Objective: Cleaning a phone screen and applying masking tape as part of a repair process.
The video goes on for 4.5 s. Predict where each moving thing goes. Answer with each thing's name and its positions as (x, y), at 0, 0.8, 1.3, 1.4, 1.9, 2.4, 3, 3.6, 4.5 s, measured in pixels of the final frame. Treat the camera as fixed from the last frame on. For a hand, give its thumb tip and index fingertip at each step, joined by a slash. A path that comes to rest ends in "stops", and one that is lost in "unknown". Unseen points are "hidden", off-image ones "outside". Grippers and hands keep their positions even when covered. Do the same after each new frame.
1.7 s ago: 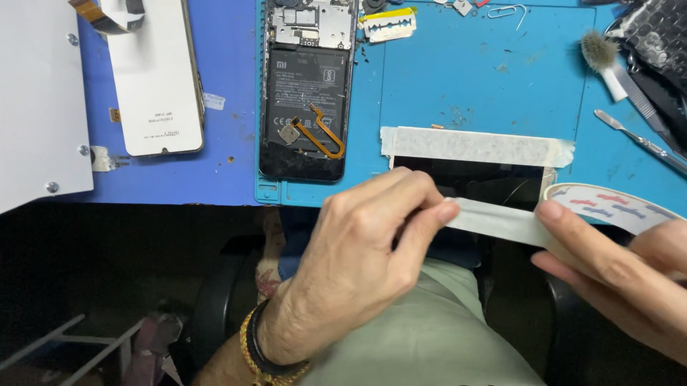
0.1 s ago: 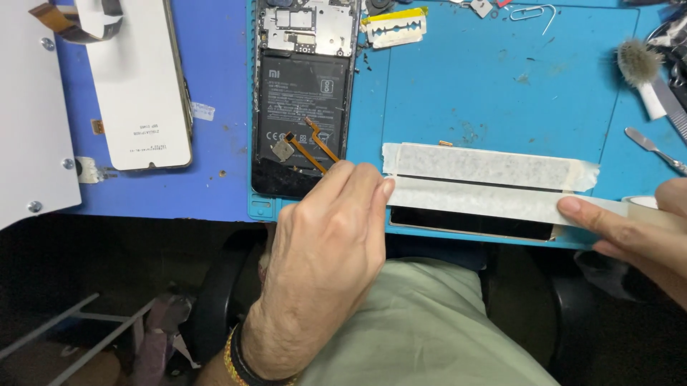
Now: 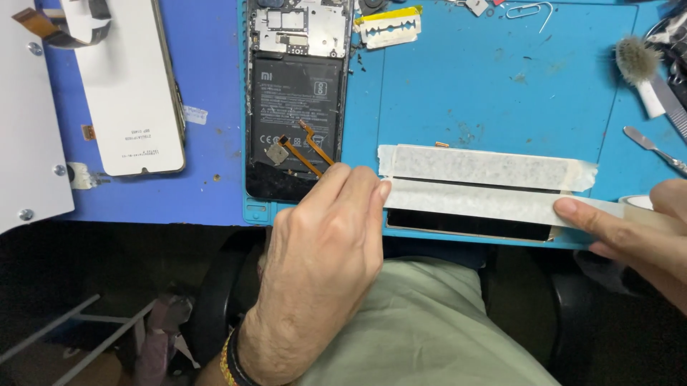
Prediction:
roll of masking tape: (647, 213) (649, 213) (646, 214) (646, 214) (644, 214) (639, 213) (637, 212) (635, 212) (626, 208)
left hand: (383, 188)/(366, 214) (384, 188)/(367, 217) (383, 189)/(369, 215) (383, 190)/(369, 216) (382, 188)/(367, 217) (383, 189)/(367, 215) (384, 187)/(370, 211) (369, 191)/(371, 220) (375, 186)/(347, 232)
right hand: (625, 236)/(567, 182) (607, 244)/(571, 182) (620, 229)/(567, 181) (617, 229)/(566, 179) (617, 230)/(565, 183) (610, 227)/(560, 185) (608, 224)/(559, 183) (614, 219)/(559, 182) (603, 220)/(552, 181)

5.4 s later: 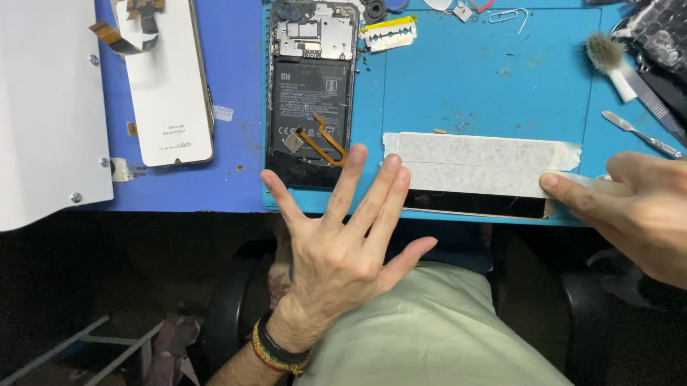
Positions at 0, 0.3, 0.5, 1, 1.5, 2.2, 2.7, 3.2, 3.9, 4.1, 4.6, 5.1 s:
roll of masking tape: (612, 187) (596, 190) (597, 190) hidden hidden hidden hidden outside outside outside (589, 271) (604, 234)
left hand: (441, 235)/(406, 172) (499, 258)/(487, 170) (464, 244)/(436, 164) (536, 250)/(547, 169) (539, 216)/(571, 170) (572, 266)/(571, 173) (572, 173)/(571, 179) (559, 172)/(575, 179) (635, 204)/(631, 171) (615, 239)/(614, 229) (486, 253)/(463, 275) (406, 227)/(390, 250)
right hand: (584, 207)/(544, 171) (585, 206)/(543, 167) (581, 208)/(539, 167) (577, 217)/(539, 172) (579, 174)/(623, 180) (592, 178)/(617, 177) (611, 178)/(624, 194) (602, 194)/(609, 199) (620, 250)/(659, 192) (600, 257)/(611, 209) (549, 325)/(523, 322) (565, 285)/(514, 228)

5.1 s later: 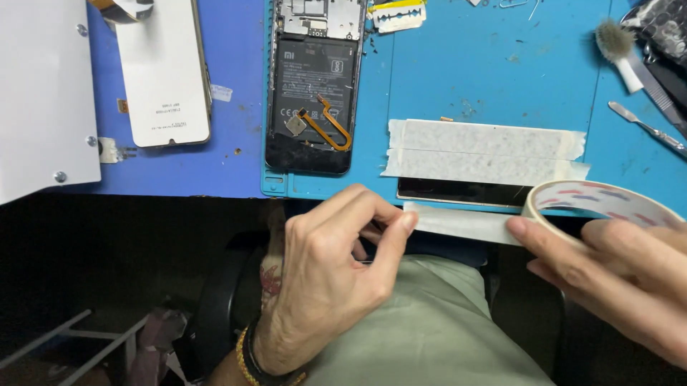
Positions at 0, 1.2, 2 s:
roll of masking tape: (603, 223) (631, 216) (630, 214)
left hand: (409, 211)/(392, 235) (384, 190)/(369, 211) (383, 194)/(369, 212)
right hand: (562, 274)/(514, 217) (601, 231)/(553, 193) (591, 235)/(538, 200)

